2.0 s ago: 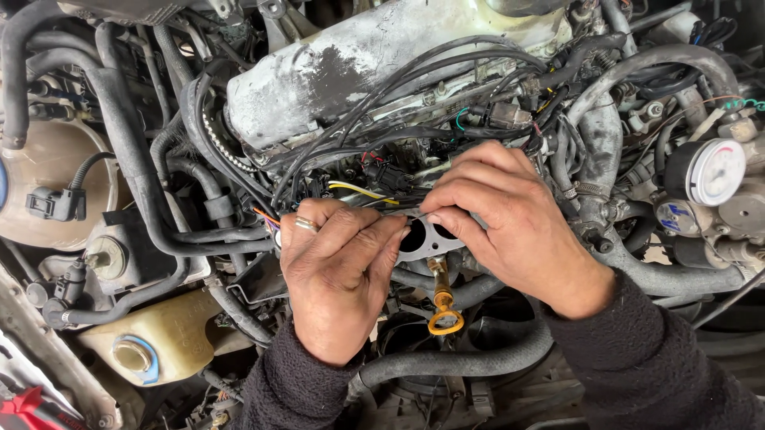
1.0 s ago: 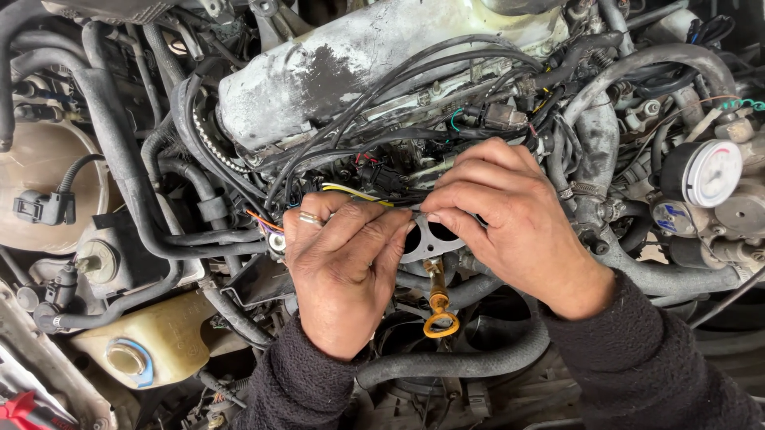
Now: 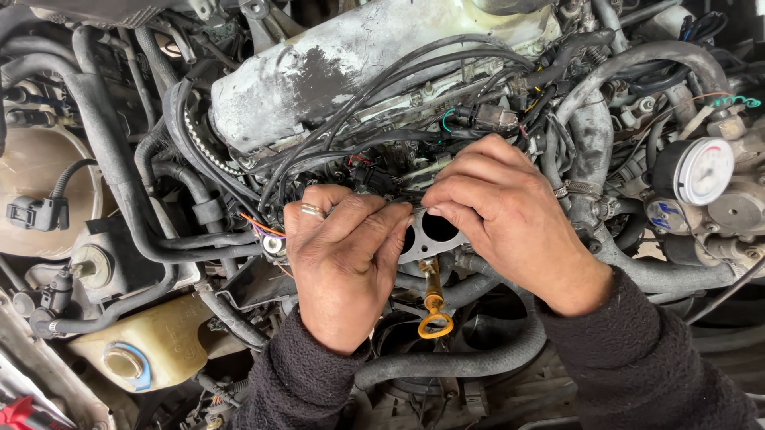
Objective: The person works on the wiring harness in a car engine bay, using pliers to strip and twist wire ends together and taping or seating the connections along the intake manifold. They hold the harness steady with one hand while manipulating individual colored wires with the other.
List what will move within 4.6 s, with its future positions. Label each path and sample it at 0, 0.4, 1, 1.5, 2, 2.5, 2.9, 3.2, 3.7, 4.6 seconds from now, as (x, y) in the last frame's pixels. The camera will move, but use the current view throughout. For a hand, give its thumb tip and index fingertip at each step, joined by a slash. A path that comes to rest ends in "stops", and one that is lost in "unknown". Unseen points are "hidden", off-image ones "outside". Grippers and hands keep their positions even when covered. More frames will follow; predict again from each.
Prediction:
wire with thin black sleeve: (417, 207) (418, 206) (424, 204) (429, 199) (436, 193) (440, 189) (445, 194) (445, 195) (449, 193) (453, 184)
left hand: (409, 224)/(404, 206) (409, 223)/(407, 206) (420, 219)/(416, 202) (421, 215)/(417, 200) (427, 208)/(422, 193) (436, 204)/(434, 189) (436, 206)/(434, 191) (437, 209)/(439, 192) (439, 202)/(437, 189) (446, 194)/(448, 179)
right hand: (433, 212)/(436, 200) (431, 213)/(435, 199) (429, 213)/(433, 197) (444, 207)/(443, 191) (446, 208)/(442, 186) (448, 197)/(453, 186) (455, 200)/(459, 188) (458, 200)/(460, 186) (460, 192)/(466, 181) (465, 189)/(464, 176)

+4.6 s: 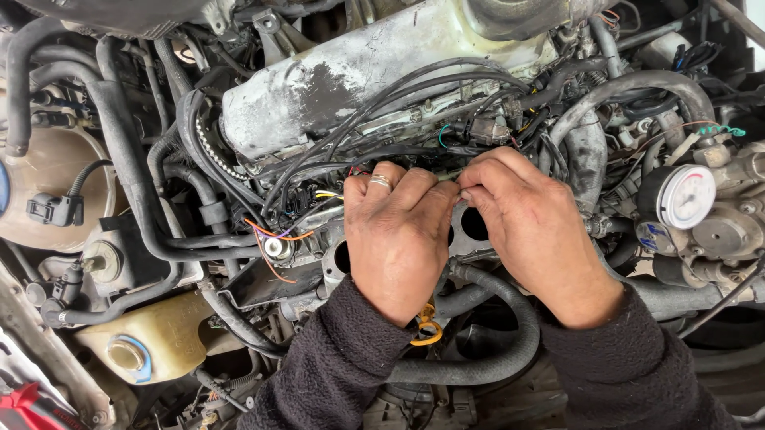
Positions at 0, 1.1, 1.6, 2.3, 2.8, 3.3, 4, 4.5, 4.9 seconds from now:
red-handled cutting pliers: (26, 404) (26, 404) (26, 404) (26, 404) (26, 404) (26, 404) (26, 404) (26, 404) (88, 390)
black connector with orange, purple and brown wires: (267, 232) (267, 232) (267, 232) (267, 232) (267, 232) (267, 232) (284, 251) (296, 256) (303, 250)
wire with thin black sleeve: (459, 189) (475, 194) (432, 210) (406, 243) (354, 249) (332, 230) (390, 234) stops
left hand: (452, 198)/(454, 183) (465, 203)/(469, 184) (360, 237)/(349, 204) (357, 277)/(347, 269) (331, 274)/(325, 263) (251, 310)/(228, 282) (204, 305)/(201, 293) outside (114, 410)/(104, 423)
right hand: (471, 194)/(470, 181) (487, 193)/(483, 183) (482, 196)/(483, 179) (438, 231)/(422, 208) (357, 272)/(349, 238) (345, 242)/(348, 231) (229, 312)/(221, 279) (238, 323)/(233, 309) (250, 321)/(248, 306)

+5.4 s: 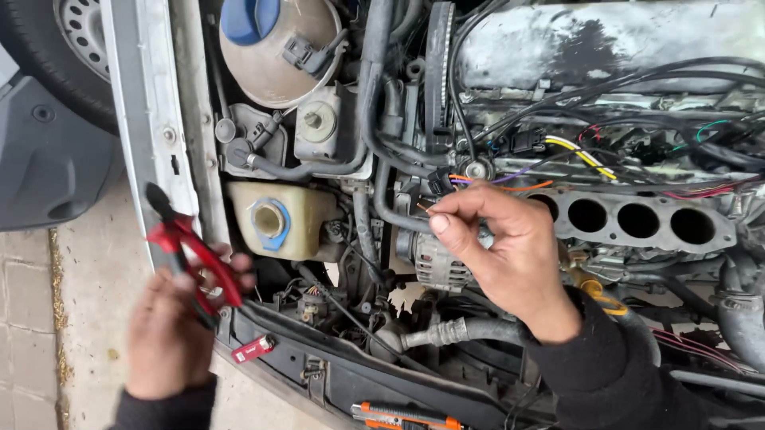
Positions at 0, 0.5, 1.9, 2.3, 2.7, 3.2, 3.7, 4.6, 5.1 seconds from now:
red-handled cutting pliers: (184, 246) (384, 256) (377, 269) (391, 237) (403, 212) (407, 230) (387, 246) (236, 241) (169, 227)
black connector with orange, purple and brown wires: (471, 182) (467, 180) (475, 167) (466, 164) (462, 173) (478, 150) (482, 159) (472, 186) (470, 177)
left hand: (196, 275)/(209, 258) (397, 290)/(382, 258) (388, 310)/(373, 293) (393, 274)/(374, 238) (391, 252)/(380, 207) (408, 284)/(391, 237) (398, 293)/(379, 259) (271, 268)/(297, 257) (211, 247)/(167, 254)
right hand: (438, 221)/(438, 217) (436, 218)/(436, 214) (419, 225)/(426, 216) (447, 216)/(451, 211) (470, 220)/(461, 221) (453, 212)/(470, 213) (436, 216)/(448, 212) (420, 238)/(471, 238) (448, 213)/(441, 217)

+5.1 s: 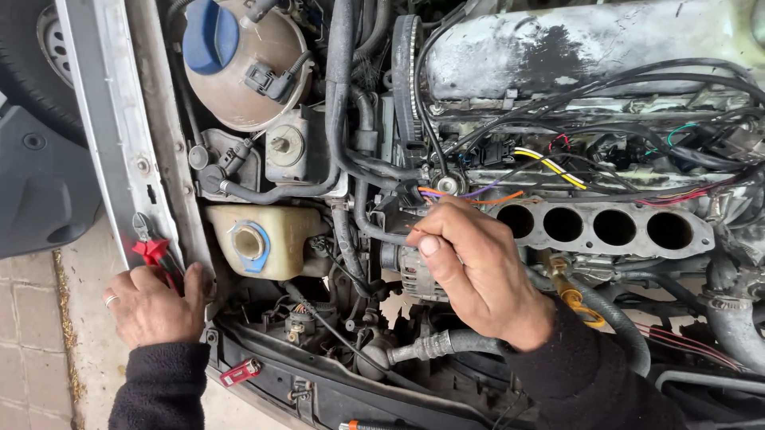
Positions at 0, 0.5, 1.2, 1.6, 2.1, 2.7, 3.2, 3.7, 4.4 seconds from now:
red-handled cutting pliers: (153, 254) (199, 254) (199, 254) (199, 254) (199, 254) (199, 254) hidden hidden hidden
black connector with orange, purple and brown wires: (447, 197) (445, 181) (452, 168) (454, 168) (486, 152) (506, 170) (475, 168) (481, 175) (466, 173)
wire with thin black sleeve: (586, 195) (586, 195) (586, 195) (586, 195) (577, 184) (568, 172) (576, 188) (586, 196) (590, 203)
left hand: (197, 271)/(152, 281) (377, 274)/(383, 245) (366, 273)/(368, 273) (368, 261)/(378, 273) (423, 178)/(409, 179) (533, 165)/(527, 149) (562, 206)/(558, 196) (578, 204)/(571, 188) (571, 233)/(584, 198)
right hand: (423, 237)/(419, 239) (398, 264)/(400, 261) (408, 265)/(403, 251) (415, 265)/(405, 248) (552, 222)/(577, 177) (573, 215)/(576, 193) (597, 192)/(597, 183) (593, 197)/(592, 191) (592, 211)/(597, 210)

